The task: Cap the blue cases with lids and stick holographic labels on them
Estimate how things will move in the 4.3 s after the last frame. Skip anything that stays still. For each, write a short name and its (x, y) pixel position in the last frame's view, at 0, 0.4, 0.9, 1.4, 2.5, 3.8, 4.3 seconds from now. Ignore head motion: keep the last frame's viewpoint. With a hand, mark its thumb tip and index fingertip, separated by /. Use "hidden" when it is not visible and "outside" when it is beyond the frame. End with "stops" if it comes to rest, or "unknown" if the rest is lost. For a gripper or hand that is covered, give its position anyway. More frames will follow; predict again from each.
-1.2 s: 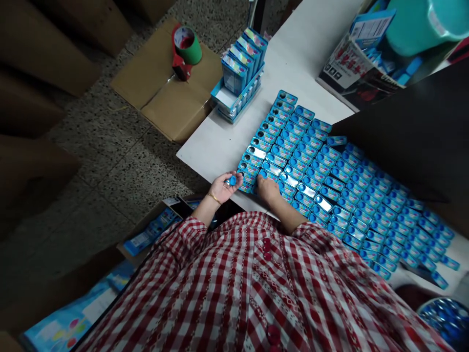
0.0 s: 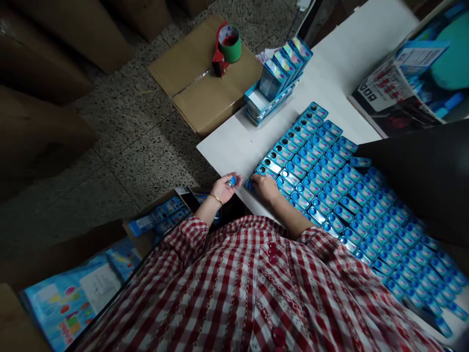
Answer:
handful of blue round lids: (232, 182) (234, 181) (236, 181) (238, 190) hidden (248, 171) (245, 164)
left hand: (232, 177)/(235, 174) (235, 176)/(238, 173) (238, 177)/(240, 176) (243, 181)/(242, 182) (253, 186)/(256, 197) (250, 168)/(252, 164) (251, 164)/(248, 163)
right hand: (254, 184)/(251, 181) (261, 176)/(259, 176) (258, 178)/(260, 171) (258, 175)/(260, 170) (247, 203)/(244, 199) (267, 166)/(264, 165) (263, 168)/(265, 162)

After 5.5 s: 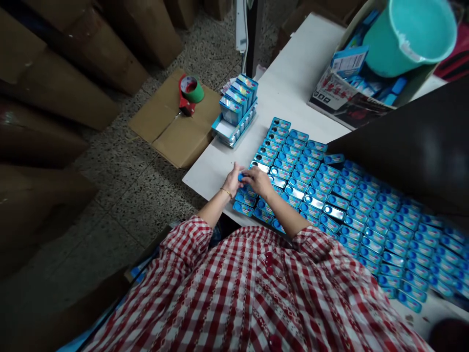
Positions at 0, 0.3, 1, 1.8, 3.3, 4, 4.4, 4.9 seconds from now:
handful of blue round lids: hidden hidden hidden hidden outside (292, 213) (269, 193) (235, 181)
left hand: (237, 162)/(245, 168) (247, 171)/(245, 170) (250, 173)/(244, 167) (385, 262)/(366, 246) (407, 288)/(415, 299) (287, 200)/(292, 202) (268, 187)/(273, 187) (235, 172)/(238, 175)
right hand: (248, 176)/(244, 175) (251, 173)/(250, 172) (253, 172)/(256, 165) outside outside/(464, 323) (304, 213)/(295, 207) (277, 194)/(273, 191) (256, 163)/(256, 159)

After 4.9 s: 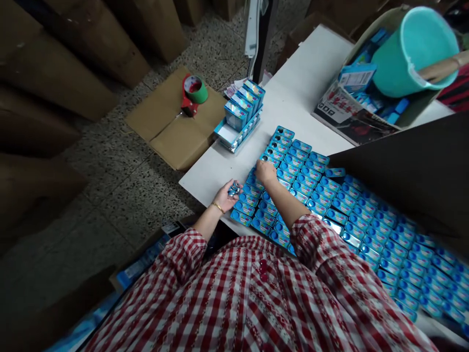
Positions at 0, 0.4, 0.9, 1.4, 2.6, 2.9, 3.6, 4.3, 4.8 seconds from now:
handful of blue round lids: (234, 189) (236, 184) (243, 184) (236, 179) (238, 176) (237, 170) (241, 178) (232, 179) (225, 182)
left hand: (234, 179)/(237, 182) (237, 173)/(239, 176) (247, 174)/(247, 177) (238, 168)/(239, 172) (239, 167)/(239, 170) (236, 161)/(240, 163) (246, 168)/(247, 170) (236, 169)/(233, 171) (228, 172)/(226, 174)
right hand: (257, 171)/(257, 166) (259, 169)/(259, 165) (250, 176)/(248, 175) (262, 163)/(264, 157) (266, 155)/(264, 154) (249, 161)/(246, 158) (255, 170)/(254, 171) (269, 156)/(268, 154) (259, 152)/(258, 150)

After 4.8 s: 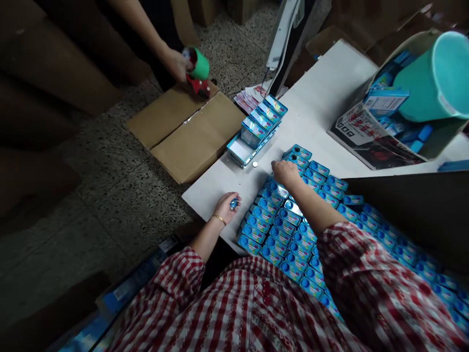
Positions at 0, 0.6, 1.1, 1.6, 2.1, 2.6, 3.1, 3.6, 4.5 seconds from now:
handful of blue round lids: (234, 203) (226, 208) (251, 193) (266, 190) (266, 187) (267, 185) (270, 176) (269, 184) (272, 187)
left hand: (239, 192)/(236, 194) (228, 199)/(228, 199) (258, 185)/(255, 181) (274, 180)/(271, 179) (283, 183)/(277, 182) (270, 174)/(270, 180) (279, 177)/(275, 181) (274, 178)/(276, 173) (281, 176)/(277, 177)
right hand: (273, 171)/(272, 168) (253, 174)/(250, 172) (283, 171)/(286, 164) (273, 186)/(273, 186) (280, 185)/(279, 187) (293, 163)/(291, 159) (279, 167)/(279, 165) (295, 157)/(297, 152) (295, 162)/(292, 160)

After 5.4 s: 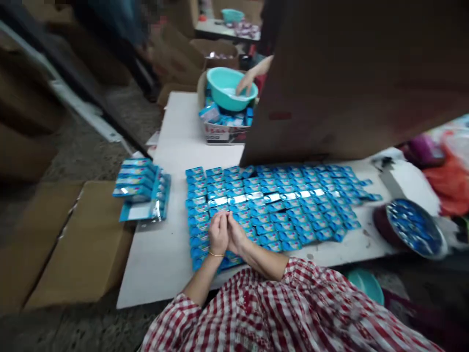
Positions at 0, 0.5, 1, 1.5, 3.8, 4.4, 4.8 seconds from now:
metal bowl of blue lids: (413, 228) (413, 228) (414, 229) (412, 251) hidden hidden hidden
left hand: (225, 215)/(227, 214) (353, 233)/(342, 219) (422, 226)/(402, 217) (420, 241)/(396, 232) (456, 265)/(435, 255) outside outside

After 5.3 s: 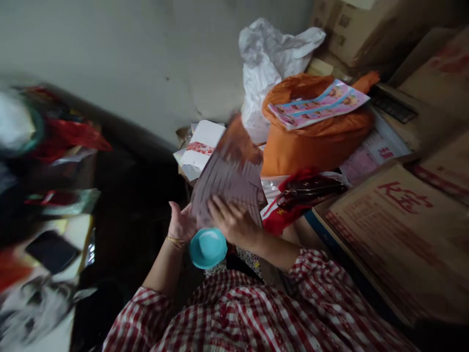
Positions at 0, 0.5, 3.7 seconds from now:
sheet of holographic labels: (229, 181) (121, 293) hidden
left hand: (175, 200)/(203, 196) (95, 323)/(101, 305) unknown
right hand: (222, 216)/(211, 206) (168, 340)/(136, 345) unknown

